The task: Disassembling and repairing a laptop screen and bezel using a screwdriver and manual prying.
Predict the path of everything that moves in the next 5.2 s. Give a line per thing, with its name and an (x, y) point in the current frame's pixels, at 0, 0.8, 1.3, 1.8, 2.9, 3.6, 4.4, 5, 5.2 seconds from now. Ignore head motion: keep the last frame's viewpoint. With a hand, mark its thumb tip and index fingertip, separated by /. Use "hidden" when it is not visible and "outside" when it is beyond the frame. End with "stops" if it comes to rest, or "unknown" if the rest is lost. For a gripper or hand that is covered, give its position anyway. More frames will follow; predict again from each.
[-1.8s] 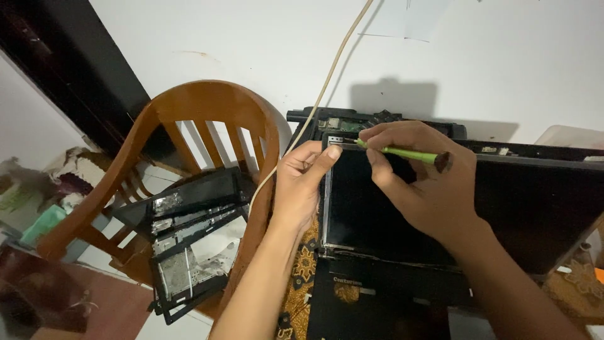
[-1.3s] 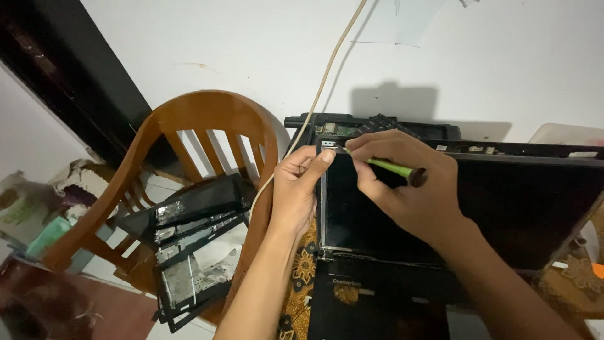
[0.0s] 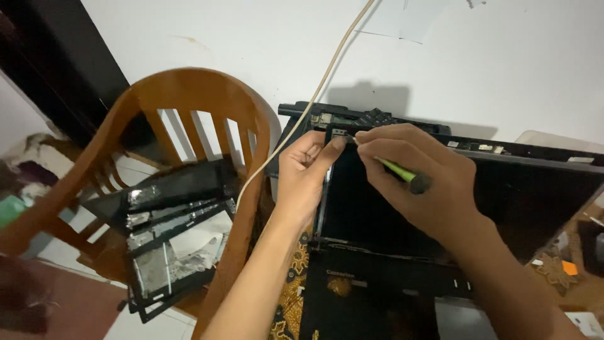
green screwdriver: (389, 165) (372, 165) (367, 179) (370, 165) (344, 150) hidden hidden hidden hidden
black laptop with exposed screen: (453, 208) (404, 216) (404, 212) (408, 209) (419, 212) (407, 215) (413, 212) (409, 216) (408, 214)
left hand: (341, 140)/(317, 162) (335, 140)/(323, 166) (335, 141)/(328, 163) (337, 146)/(340, 127) (338, 144)/(343, 136) (332, 146)/(319, 168) (335, 148)/(328, 159) (337, 147)/(316, 169) (343, 148)/(351, 145)
right hand: (365, 155)/(362, 154) (352, 162)/(355, 153) (335, 162)/(352, 166) (332, 146)/(373, 165) (377, 193)/(335, 164) (392, 150)/(367, 159) (379, 162)/(351, 160) (391, 152)/(370, 152) (378, 154)/(406, 150)

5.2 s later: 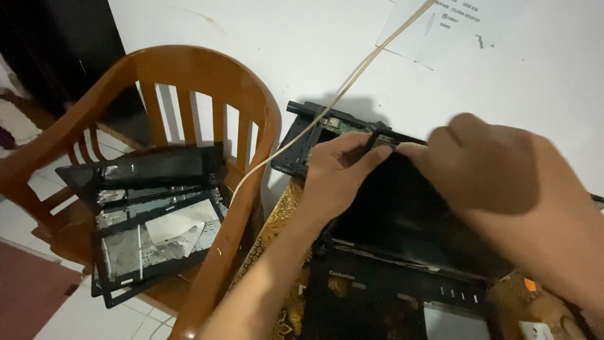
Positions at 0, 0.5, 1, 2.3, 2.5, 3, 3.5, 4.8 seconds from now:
green screwdriver: hidden (405, 151) hidden hidden hidden hidden hidden outside
small white square screw tray: (536, 331) (536, 331) (536, 331) (536, 331) (536, 331) (536, 331) (536, 331) (556, 329)
black laptop with exposed screen: (439, 215) (438, 216) (440, 212) (452, 213) (454, 216) (457, 218) (440, 215) (442, 207)
left hand: (386, 149)/(390, 147) (383, 146)/(385, 151) (382, 147)/(369, 163) (370, 152)/(366, 140) (366, 142)/(365, 139) (378, 137)/(378, 140) (365, 182)/(363, 163) (343, 214)/(348, 189)
right hand: (416, 158)/(442, 158) (412, 175)/(430, 178) (412, 166)/(404, 172) unknown

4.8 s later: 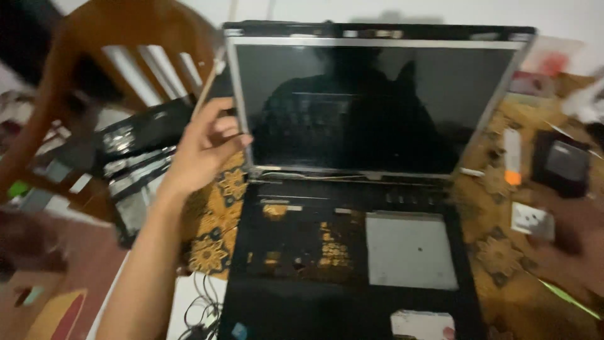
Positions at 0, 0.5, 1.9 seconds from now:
small white square screw tray: (532, 221) (569, 212) hidden
black laptop with exposed screen: (363, 109) (350, 102) (369, 116)
left hand: (250, 140)/(244, 112) (258, 121)/(257, 96) (250, 131)/(248, 104)
right hand: (538, 248)/(525, 201) (559, 233)/(568, 184) (476, 162)/(485, 179)

